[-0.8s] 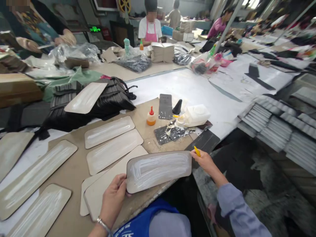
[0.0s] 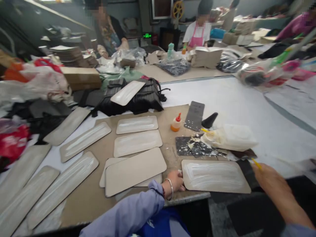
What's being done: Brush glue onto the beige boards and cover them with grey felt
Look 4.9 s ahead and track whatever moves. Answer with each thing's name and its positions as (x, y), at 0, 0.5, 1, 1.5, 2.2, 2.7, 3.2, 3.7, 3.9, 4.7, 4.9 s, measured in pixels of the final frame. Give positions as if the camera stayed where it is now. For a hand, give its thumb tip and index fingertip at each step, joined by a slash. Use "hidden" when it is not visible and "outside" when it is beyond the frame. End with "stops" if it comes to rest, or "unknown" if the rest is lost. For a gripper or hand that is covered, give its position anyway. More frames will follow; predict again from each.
yellow glue brush: (220, 168) (189, 156) (110, 168) (152, 160) (82, 197) (133, 174) (137, 177) (139, 177) (144, 176) (114, 198) (120, 179)
beige rounded board: (215, 176) (208, 175) stops
beige rounded board: (135, 171) (135, 171) (135, 171) (135, 171) (135, 171) (127, 173) (124, 174) (120, 174) (121, 174) stops
left hand: (184, 183)/(185, 178) (119, 195)/(126, 184) (107, 195)/(113, 190) (106, 196)/(112, 189) (95, 189)/(96, 188) (95, 187)/(97, 184) (92, 188)/(96, 184) (92, 182)/(96, 188) (97, 183)/(101, 185) (96, 191)/(105, 184) (98, 191)/(107, 181)

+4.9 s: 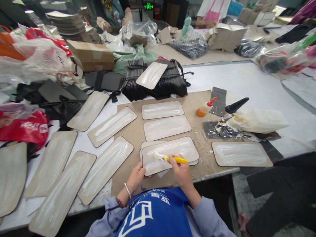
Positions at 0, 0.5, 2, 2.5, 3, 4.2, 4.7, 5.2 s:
yellow glue brush: (172, 159) (159, 152) hidden (267, 194) (273, 121) hidden (165, 153) (201, 139)
beige rounded board: (170, 155) (170, 154) outside (280, 212) (271, 209) stops
beige rounded board: hidden hidden (167, 152) (167, 152) (167, 152) (174, 150) (171, 153) (170, 154)
left hand: (148, 170)/(151, 162) (147, 171)/(150, 162) (156, 173)/(155, 162) (157, 172)/(155, 163) (159, 172)/(156, 164) (149, 163)/(147, 162) (147, 167)/(144, 169) (146, 166)/(144, 168)
right hand: (172, 158)/(171, 157) (160, 149)/(159, 150) outside (267, 193)/(268, 198) (272, 121)/(263, 122) unknown

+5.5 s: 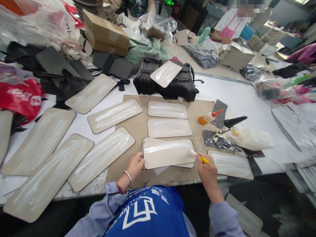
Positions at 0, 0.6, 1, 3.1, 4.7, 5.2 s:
yellow glue brush: (200, 157) (157, 169) (190, 157) outside hidden hidden
beige rounded board: (169, 153) (168, 152) (167, 152) (312, 236) hidden hidden
beige rounded board: hidden hidden hidden (174, 159) (262, 214) (253, 220)
left hand: (146, 159)/(146, 159) (144, 160)/(145, 162) (143, 161)/(144, 160) (173, 176)/(167, 167) (248, 208)/(229, 196) (235, 220)/(229, 222)
right hand: (198, 156)/(197, 155) (157, 168)/(155, 168) (185, 154)/(185, 154) outside unknown

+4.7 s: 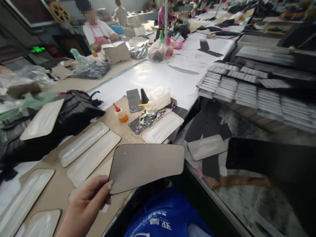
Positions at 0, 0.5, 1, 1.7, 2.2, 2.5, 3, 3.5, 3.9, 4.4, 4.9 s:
yellow glue brush: hidden hidden hidden (86, 183) (97, 169) (110, 158) (60, 220) (68, 198) (86, 179) (96, 166) (92, 194)
beige rounded board: (147, 165) (134, 181) (92, 185) stops
left hand: (114, 183)/(113, 182) (121, 199)/(128, 202) (51, 226)/(57, 222) (72, 221)/(70, 224) (69, 221)/(69, 224) (69, 220)/(68, 224) (74, 220)/(73, 223) (74, 219)/(71, 224) (75, 220)/(74, 223) (71, 222)/(72, 224) (67, 222)/(71, 224)

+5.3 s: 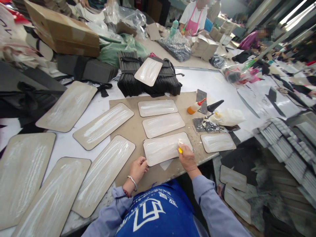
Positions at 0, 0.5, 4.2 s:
yellow glue brush: (180, 148) (183, 153) (222, 155)
left hand: (148, 162)/(148, 163) (148, 162)/(148, 164) (160, 154)/(159, 151)
right hand: (180, 148)/(178, 146) (178, 153)/(178, 153) (225, 154)/(216, 153)

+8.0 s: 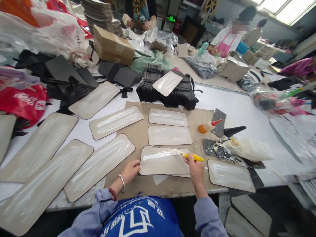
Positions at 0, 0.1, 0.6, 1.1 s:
yellow glue brush: hidden (193, 156) (189, 171) (152, 177)

